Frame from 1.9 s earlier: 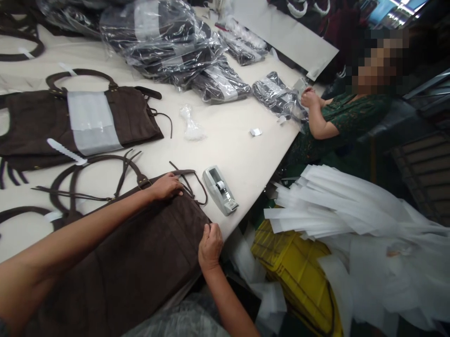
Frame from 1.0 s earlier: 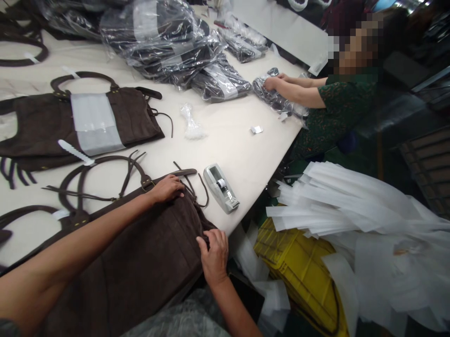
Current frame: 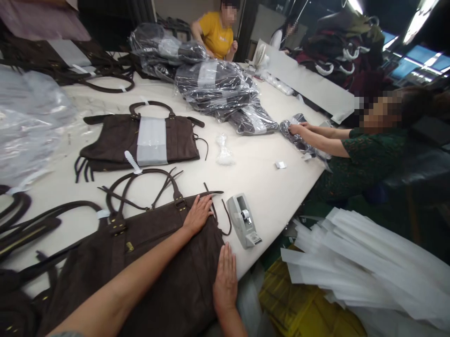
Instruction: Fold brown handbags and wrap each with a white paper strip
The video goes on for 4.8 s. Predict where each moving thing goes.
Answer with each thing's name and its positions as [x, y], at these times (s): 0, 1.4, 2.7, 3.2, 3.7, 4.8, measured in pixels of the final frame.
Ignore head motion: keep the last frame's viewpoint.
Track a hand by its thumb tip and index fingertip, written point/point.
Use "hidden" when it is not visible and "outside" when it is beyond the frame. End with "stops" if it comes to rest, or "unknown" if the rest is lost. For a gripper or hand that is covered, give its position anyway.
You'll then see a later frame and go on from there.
brown handbag: [144, 270] [141, 293] outside outside outside [105, 335]
left hand: [213, 211]/[213, 203] [164, 242]/[169, 226] outside outside unknown
right hand: [226, 272]/[223, 248] [198, 245]/[211, 227] [56, 318]/[55, 320] [90, 314]/[92, 312] [90, 298]/[89, 311] [34, 332]/[61, 301]

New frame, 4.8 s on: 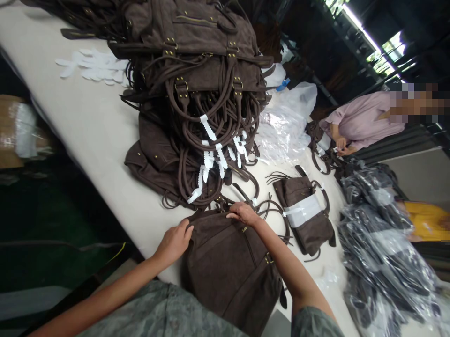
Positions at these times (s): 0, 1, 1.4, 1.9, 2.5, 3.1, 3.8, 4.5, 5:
brown handbag: [231, 267] [230, 266] [232, 257] [232, 268] [233, 266] [233, 256] [233, 255] [234, 262] [232, 258]
left hand: [190, 228]/[190, 231] [195, 220]/[194, 225] [197, 221]/[195, 224] [206, 224]/[219, 230] [211, 229]/[232, 225] [221, 213]/[222, 213] [218, 211]/[218, 208] [223, 212]/[220, 210] [225, 215]/[221, 211]
right hand: [226, 218]/[230, 217] [230, 205]/[234, 209] [239, 202]/[238, 195] [244, 203]/[248, 200] [243, 209]/[246, 211] [249, 212]/[247, 212] [235, 199]/[238, 205] [241, 205]/[249, 201] [229, 215]/[237, 208]

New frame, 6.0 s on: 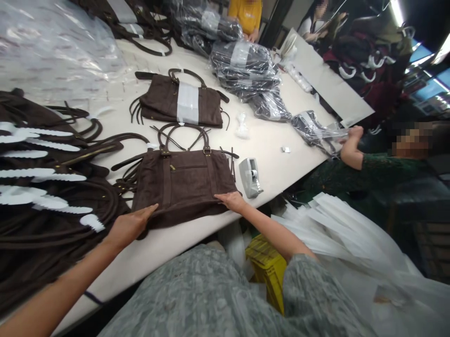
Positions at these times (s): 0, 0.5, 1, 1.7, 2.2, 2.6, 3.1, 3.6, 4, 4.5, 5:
left hand: [144, 218]/[158, 207] [142, 220]/[161, 209] [173, 213]/[173, 200] [148, 225]/[165, 215] [157, 236]/[170, 221] [167, 205]/[166, 203] [167, 202]/[166, 191] [166, 203]/[165, 192] [166, 200]/[160, 193] [163, 200]/[165, 194] [165, 218]/[170, 203]
right hand: [220, 203]/[214, 197] [230, 200]/[218, 196] [224, 200]/[217, 192] [228, 207]/[218, 197] [212, 198]/[216, 190] [211, 198]/[215, 187] [224, 188]/[235, 182] [223, 190]/[232, 183] [219, 190]/[230, 185] [221, 188]/[229, 183] [233, 209]/[237, 200]

